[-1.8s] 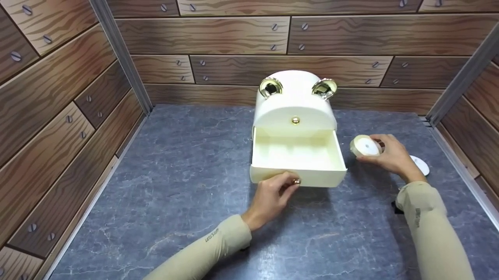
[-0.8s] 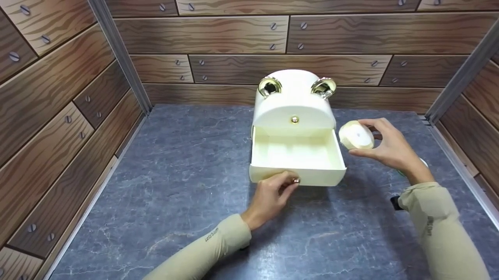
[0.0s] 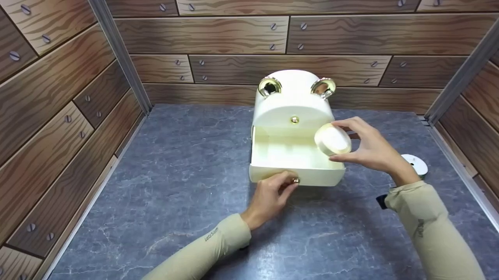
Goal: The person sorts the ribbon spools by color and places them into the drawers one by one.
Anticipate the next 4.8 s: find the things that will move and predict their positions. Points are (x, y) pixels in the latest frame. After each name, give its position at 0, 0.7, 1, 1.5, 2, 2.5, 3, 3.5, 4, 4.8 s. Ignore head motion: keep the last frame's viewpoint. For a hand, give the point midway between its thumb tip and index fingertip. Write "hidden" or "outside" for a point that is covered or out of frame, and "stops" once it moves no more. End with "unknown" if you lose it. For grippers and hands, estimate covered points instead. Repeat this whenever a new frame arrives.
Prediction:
cream ribbon spool: (333, 140) (309, 145) (302, 147) (300, 148) (294, 153) (292, 154) (292, 154) (292, 154) (297, 148) (297, 148)
right hand: (335, 146) (317, 150) (312, 153) (305, 155) (299, 158) (297, 160) (297, 160) (298, 160) (309, 130) (327, 92)

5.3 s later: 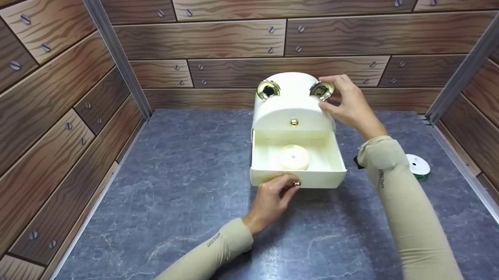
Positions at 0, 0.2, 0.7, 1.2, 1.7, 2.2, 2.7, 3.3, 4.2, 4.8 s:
cream rectangular drawer with gold knob: (298, 171) (298, 171) (298, 168) (297, 161) (297, 156) (295, 150) (294, 146) (294, 142) stops
left hand: (305, 187) (305, 187) (305, 183) (304, 176) (303, 170) (302, 163) (302, 157) (301, 153) (301, 147) (301, 147)

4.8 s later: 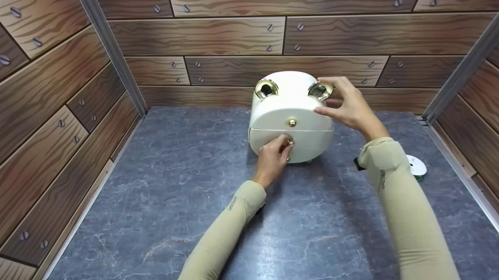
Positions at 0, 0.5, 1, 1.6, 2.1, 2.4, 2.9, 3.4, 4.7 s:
left hand: (299, 147) (299, 147) (299, 147) (294, 158) (293, 163) (295, 163) (295, 162) (295, 162) (296, 170)

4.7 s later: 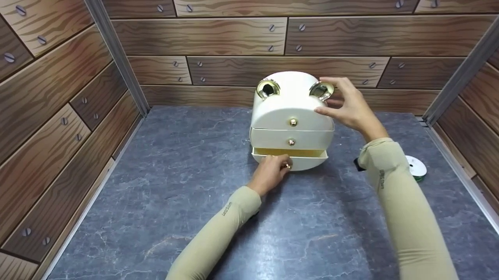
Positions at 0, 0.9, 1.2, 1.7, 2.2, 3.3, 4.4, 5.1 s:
cream curved-base drawer with gold knob: (290, 160) (291, 165) (292, 168) (292, 171) (292, 173) (293, 177) stops
left hand: (296, 170) (297, 178) (298, 181) (298, 186) (298, 188) (299, 193) stops

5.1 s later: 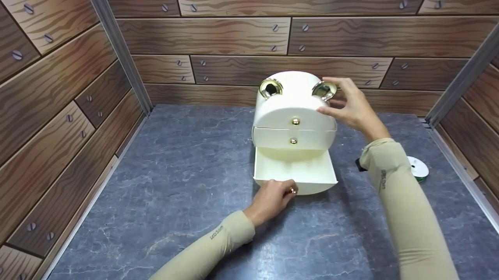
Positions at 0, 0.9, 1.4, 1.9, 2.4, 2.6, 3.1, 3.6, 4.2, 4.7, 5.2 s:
green ribbon spool: (417, 169) (417, 169) (417, 169) (417, 169) (409, 169) (406, 168) (404, 169) (398, 161) (379, 154) (361, 155) (343, 159)
right hand: (326, 101) (325, 100) (363, 107) (419, 158) (413, 171) (410, 171) (408, 171) (400, 165) (379, 158) (362, 159) (346, 163)

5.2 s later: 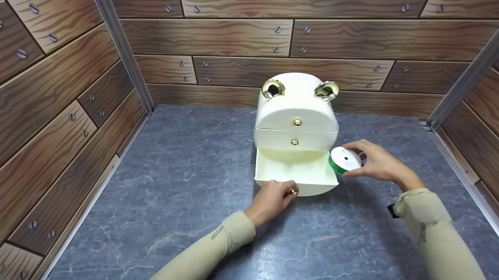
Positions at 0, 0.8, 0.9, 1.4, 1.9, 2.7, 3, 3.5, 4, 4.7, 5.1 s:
green ribbon spool: (345, 160) (328, 164) (326, 164) (321, 168) (287, 170) stops
right hand: (347, 165) (330, 168) (329, 168) (327, 169) (328, 168) (350, 106) (333, 91) (328, 96) (325, 100) stops

